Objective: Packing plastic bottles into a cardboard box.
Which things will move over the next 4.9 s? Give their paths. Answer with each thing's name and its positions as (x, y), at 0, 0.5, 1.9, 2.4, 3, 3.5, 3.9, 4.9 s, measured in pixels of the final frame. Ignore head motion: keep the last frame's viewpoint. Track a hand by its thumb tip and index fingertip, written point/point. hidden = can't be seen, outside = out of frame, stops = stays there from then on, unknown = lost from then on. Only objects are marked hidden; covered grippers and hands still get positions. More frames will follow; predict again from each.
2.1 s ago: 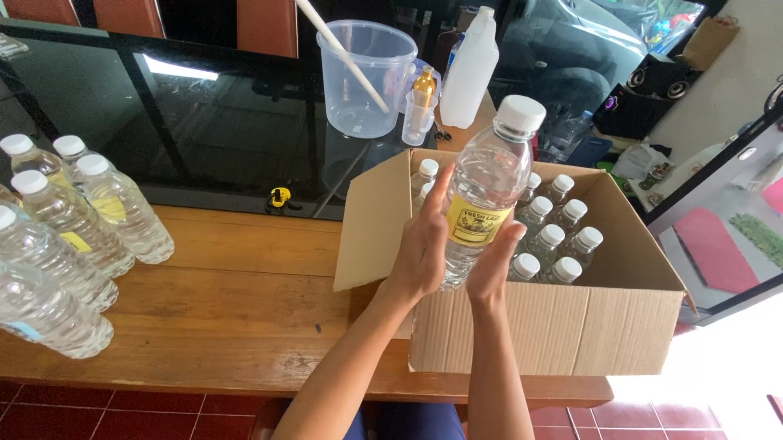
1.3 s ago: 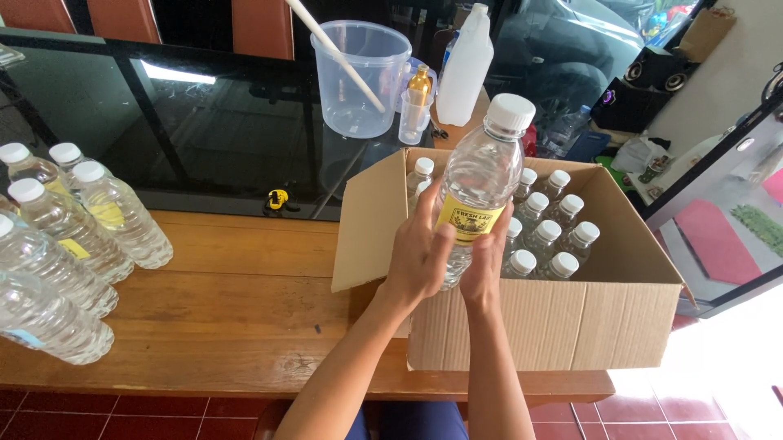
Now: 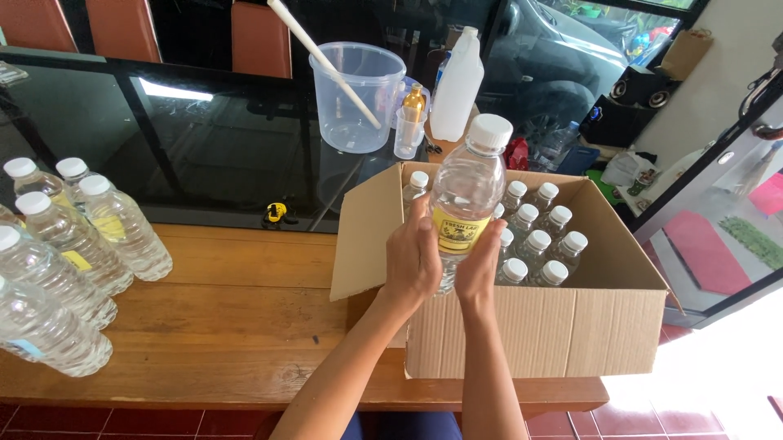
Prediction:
clear bottle with yellow label: (464, 210) (469, 204) (499, 216) (655, 207) (644, 245) (608, 273) (601, 270) hidden
left hand: (424, 220)/(439, 191) (451, 211)/(439, 177) (497, 244)/(454, 190) (667, 213)/(701, 135) (646, 257)/(670, 209) (596, 274)/(595, 278) (593, 275)/(593, 276) (221, 280)/(227, 256)

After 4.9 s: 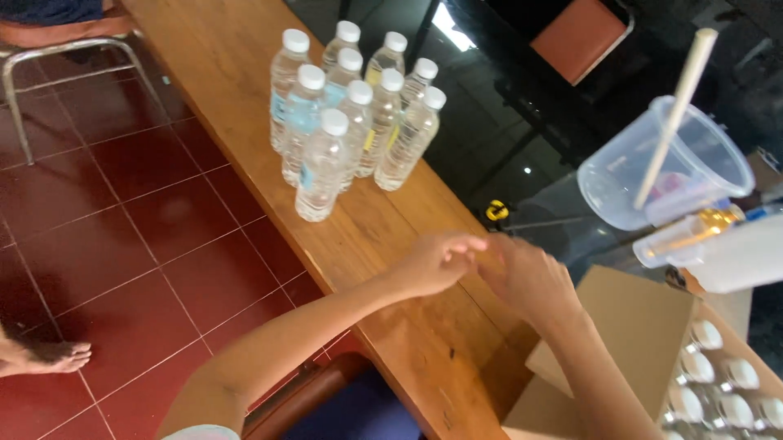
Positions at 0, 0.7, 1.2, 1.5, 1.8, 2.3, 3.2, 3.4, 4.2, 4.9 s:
clear bottle with yellow label: (409, 143) (402, 142) (437, 164) (447, 182) (460, 203) (657, 304) outside outside outside outside
left hand: (470, 261)/(489, 245) (435, 158)/(425, 116) (429, 177)/(427, 139) (436, 195)/(425, 144) (454, 217)/(449, 177) (611, 330)/(629, 263) outside outside outside outside
right hand: (477, 270)/(482, 245) (418, 95)/(443, 97) (457, 133)/(474, 130) (475, 170)/(488, 157) (491, 179)/(500, 168) outside outside outside outside outside

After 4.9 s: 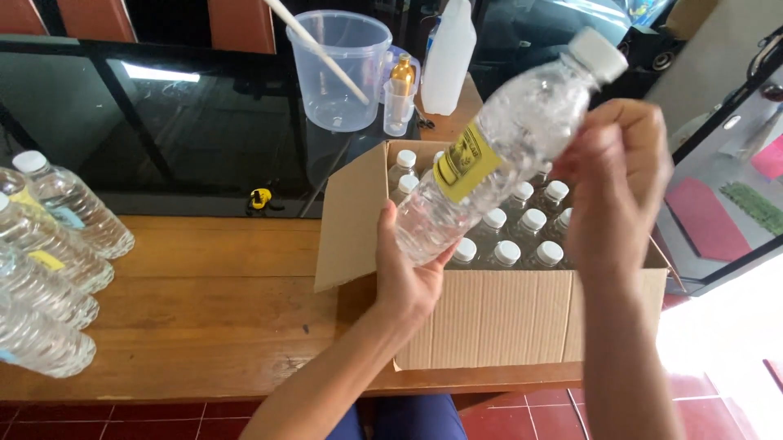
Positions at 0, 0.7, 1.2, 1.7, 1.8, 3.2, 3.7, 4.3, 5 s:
clear bottle with yellow label: (489, 156) (456, 186) (444, 189) (449, 193) (450, 195) (451, 201) (449, 198) stops
left hand: (388, 205)/(419, 198) (411, 183)/(420, 148) (428, 199)/(432, 148) (418, 198)/(425, 157) (408, 194)/(427, 153) (416, 229)/(403, 167) (408, 227)/(410, 164) (428, 240)/(404, 177) (438, 241)/(415, 180)
right hand: (584, 128)/(586, 128) (424, 221)/(490, 135) (478, 195)/(469, 145) (468, 195)/(485, 150) (467, 200)/(485, 151) (443, 227)/(485, 165) (462, 216)/(482, 175) (433, 236)/(471, 175) unknown

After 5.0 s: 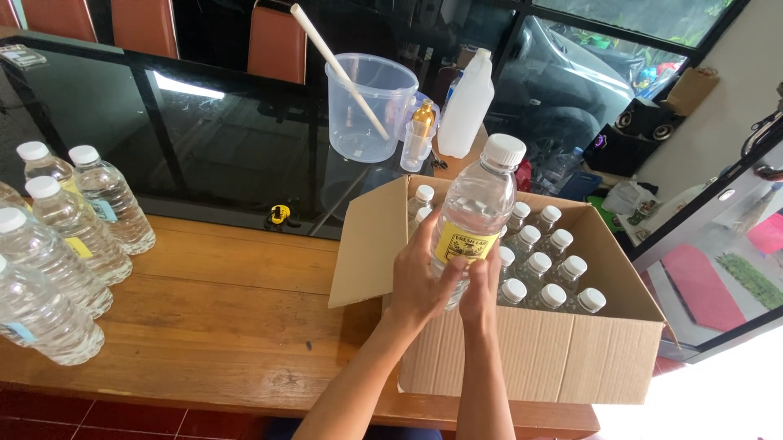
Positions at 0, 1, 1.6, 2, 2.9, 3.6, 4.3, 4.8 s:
clear bottle with yellow label: (471, 225) (467, 221) (468, 220) (470, 225) (473, 227) (616, 209) (618, 186) (574, 226)
left hand: (462, 262)/(442, 208) (463, 234)/(442, 195) (449, 227)/(447, 204) (451, 231)/(448, 213) (502, 260)/(456, 193) (629, 227)/(616, 146) (608, 189)/(647, 139) (567, 220)/(576, 224)

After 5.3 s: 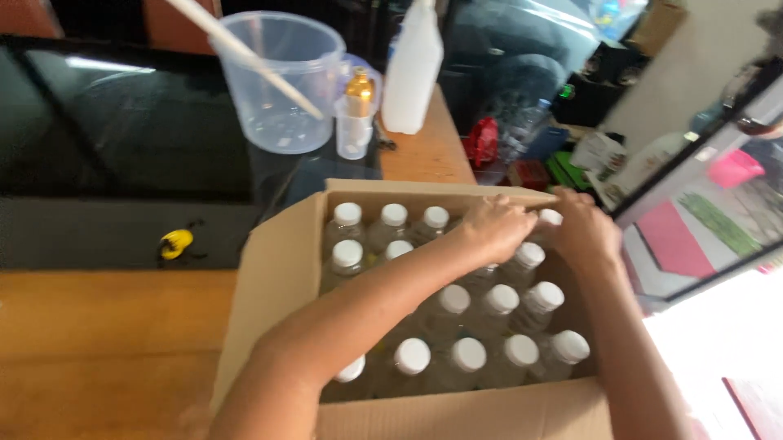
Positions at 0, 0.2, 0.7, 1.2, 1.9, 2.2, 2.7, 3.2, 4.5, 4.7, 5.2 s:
clear bottle with blue label: outside outside outside outside outside outside outside outside (427, 341) (459, 343) (460, 337)
left hand: (516, 232)/(525, 230) (439, 274)/(443, 266) (226, 426)/(249, 362) outside outside outside outside outside outside/(296, 316) outside/(385, 348) (428, 423)/(397, 302)
right hand: (547, 223)/(552, 197) (505, 225)/(511, 197) (250, 355)/(246, 334) (43, 398)/(19, 383) outside outside outside outside (603, 404)/(538, 414) (637, 405)/(576, 427) (666, 408)/(621, 364)

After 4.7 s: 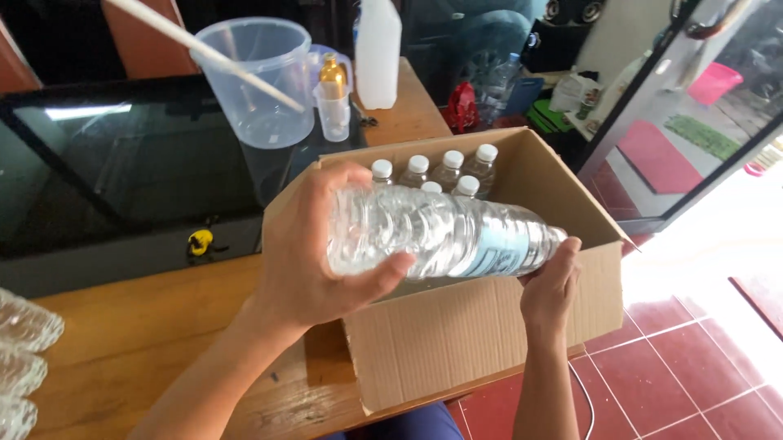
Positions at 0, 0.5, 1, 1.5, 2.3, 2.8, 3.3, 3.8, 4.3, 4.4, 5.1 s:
clear bottle with blue label: (443, 236) (454, 237) (450, 220) (460, 238) (447, 184) (393, 217) (394, 217) (393, 221) (393, 224) (391, 223) (391, 215)
left hand: (408, 257)/(368, 184) (408, 238)/(376, 176) (388, 214)/(357, 161) (412, 263)/(371, 200) (357, 254)/(375, 219) (334, 217)/(359, 167) (367, 231)/(357, 171) (361, 241)/(354, 179) (358, 252)/(356, 182) (361, 246)/(351, 183) (325, 246)/(338, 185)
right hand: (576, 241)/(539, 272) (601, 242)/(571, 226) (585, 207)/(560, 233) (575, 200)/(546, 223) (415, 214)/(512, 124) (360, 255)/(407, 152) (381, 252)/(386, 182) (408, 232)/(398, 184) (410, 217)/(402, 181) (404, 243)/(405, 186) (421, 214)/(393, 181)

